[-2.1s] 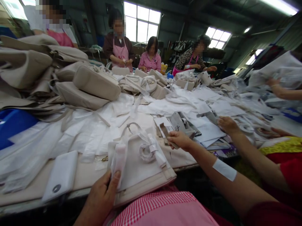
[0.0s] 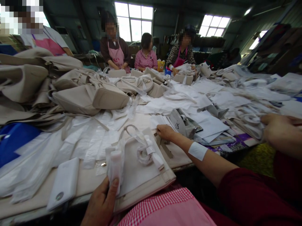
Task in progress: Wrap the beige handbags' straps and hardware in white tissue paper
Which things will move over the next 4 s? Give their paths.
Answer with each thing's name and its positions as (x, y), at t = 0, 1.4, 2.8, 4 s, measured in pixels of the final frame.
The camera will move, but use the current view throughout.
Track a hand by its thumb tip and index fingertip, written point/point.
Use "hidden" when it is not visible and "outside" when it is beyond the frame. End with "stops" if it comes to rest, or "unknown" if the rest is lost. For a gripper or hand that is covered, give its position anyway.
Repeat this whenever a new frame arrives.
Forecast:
beige handbag with flap: (140, 169) (139, 170) (138, 173) (131, 179)
flat brown strip: (165, 149) (163, 145) (158, 129) (121, 171)
left hand: (117, 180)/(119, 178) (116, 182)/(118, 183) (111, 183)/(117, 187) (102, 183)/(111, 193)
right hand: (158, 132)/(158, 131) (164, 145)/(165, 148) (160, 133)/(159, 136) (127, 169)/(131, 175)

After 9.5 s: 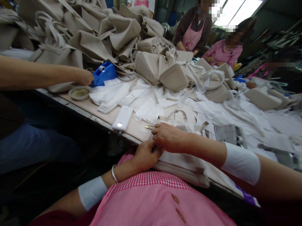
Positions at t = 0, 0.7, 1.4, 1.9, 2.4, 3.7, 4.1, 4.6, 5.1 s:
beige handbag with flap: (179, 158) (179, 157) (178, 150) hidden hidden (178, 150) (177, 150) (175, 150) (178, 152)
small white tissue piece: hidden hidden hidden hidden (252, 168) (163, 143) (162, 141) (159, 140) (160, 135)
left hand: (164, 147)/(162, 150) (161, 148)/(162, 150) (164, 144)/(162, 143) unknown
right hand: (157, 145)/(160, 145) (164, 149)/(155, 145) (258, 134)/(257, 132) unknown

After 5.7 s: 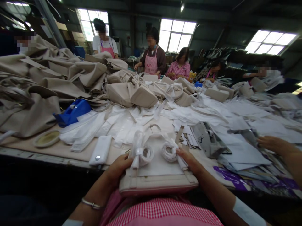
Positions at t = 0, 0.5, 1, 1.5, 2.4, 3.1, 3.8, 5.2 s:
beige handbag with flap: (158, 164) (156, 153) (166, 163) (161, 163) (166, 142) (162, 163) (162, 163) (160, 160)
left hand: (138, 156)/(141, 156) (167, 156)/(167, 135) (156, 149)/(160, 146) (162, 130)/(156, 133) (177, 130)/(174, 132) (171, 132)/(168, 131) (148, 141)/(142, 141) (147, 134)/(143, 137)

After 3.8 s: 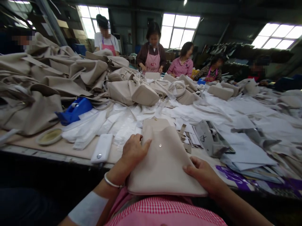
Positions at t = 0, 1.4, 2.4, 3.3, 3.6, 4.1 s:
beige handbag with flap: (163, 162) (164, 159) (163, 154) (170, 154) (166, 154) (166, 156)
left hand: (149, 140)/(143, 139) (148, 133)/(144, 136) (172, 164)/(170, 141) (170, 158)/(166, 139) (171, 161)/(167, 141) (170, 164)/(168, 142)

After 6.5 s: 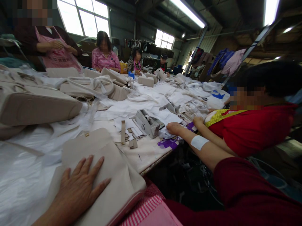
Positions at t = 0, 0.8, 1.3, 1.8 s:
right hand: (166, 131)/(168, 130) (177, 122)/(180, 121) stops

